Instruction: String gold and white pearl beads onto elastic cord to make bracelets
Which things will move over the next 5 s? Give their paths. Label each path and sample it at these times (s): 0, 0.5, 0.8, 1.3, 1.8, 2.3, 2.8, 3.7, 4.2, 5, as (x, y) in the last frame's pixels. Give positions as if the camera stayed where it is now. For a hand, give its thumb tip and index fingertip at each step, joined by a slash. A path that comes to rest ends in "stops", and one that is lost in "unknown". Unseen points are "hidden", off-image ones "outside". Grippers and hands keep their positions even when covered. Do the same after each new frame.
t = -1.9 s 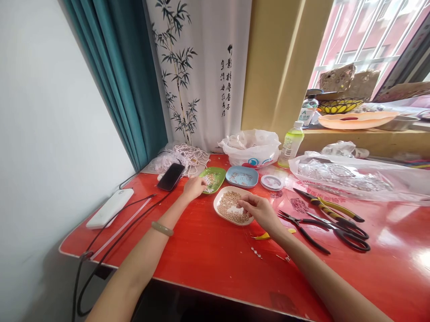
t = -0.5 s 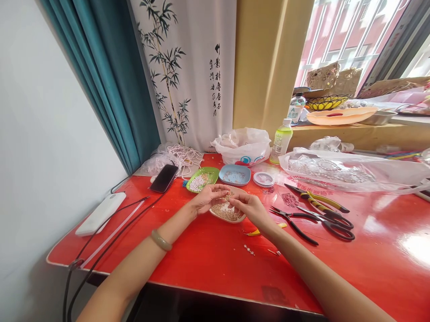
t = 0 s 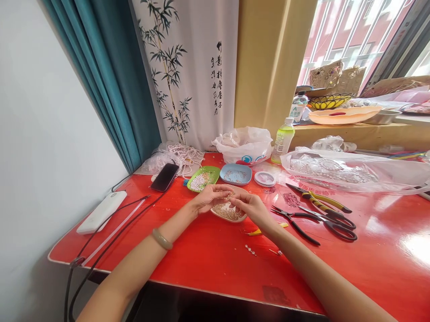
left hand: (230, 193)/(232, 191) (231, 196)/(231, 193) (230, 196)/(231, 195) (230, 194)/(231, 195) (224, 198)/(225, 199) (222, 204)/(224, 205) (226, 197)/(225, 198) (230, 192)/(230, 191) (230, 193)/(231, 193) (232, 196)/(232, 193)

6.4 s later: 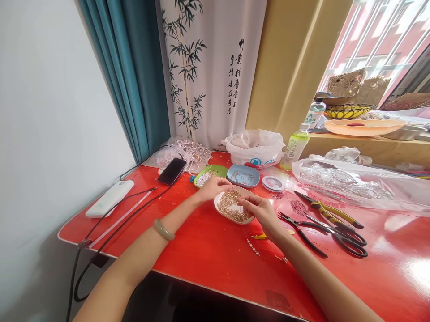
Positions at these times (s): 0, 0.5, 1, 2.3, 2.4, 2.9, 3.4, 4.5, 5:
left hand: (231, 187)/(232, 188) (206, 183)/(207, 182) (216, 178)/(217, 178) (238, 193)/(239, 190) (238, 192)/(239, 190) (238, 193)/(239, 191) (240, 196)/(240, 192) (240, 194)/(239, 196) (234, 200)/(233, 201)

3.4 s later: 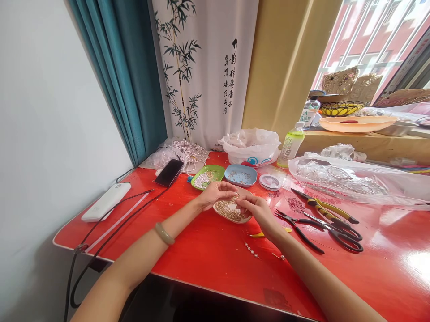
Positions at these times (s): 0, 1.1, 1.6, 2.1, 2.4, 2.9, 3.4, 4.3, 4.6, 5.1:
left hand: (237, 195)/(237, 192) (236, 194)/(236, 195) (231, 200)/(230, 200) (228, 206)/(231, 206) (228, 206)/(229, 207) (231, 202)/(231, 201) (234, 193)/(234, 191) (235, 194)/(236, 195) stops

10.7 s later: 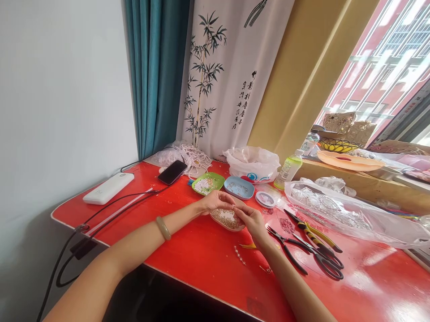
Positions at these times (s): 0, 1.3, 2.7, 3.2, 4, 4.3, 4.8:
left hand: (234, 209)/(234, 206) (235, 207)/(235, 204) (234, 198)/(231, 201) (223, 215)/(227, 215) (231, 207)/(230, 209) (235, 201)/(232, 205) (234, 203)/(232, 205)

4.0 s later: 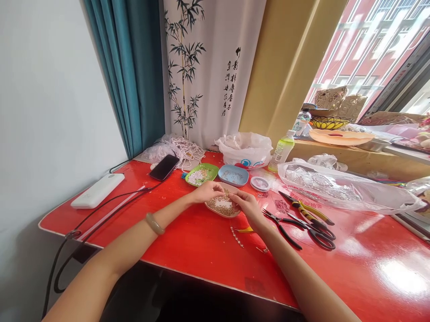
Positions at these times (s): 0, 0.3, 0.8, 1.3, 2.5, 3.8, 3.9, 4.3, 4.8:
left hand: (226, 195)/(225, 197) (227, 189)/(226, 193) (227, 191)/(226, 193) (227, 190)/(227, 194) (211, 181)/(214, 182) unknown

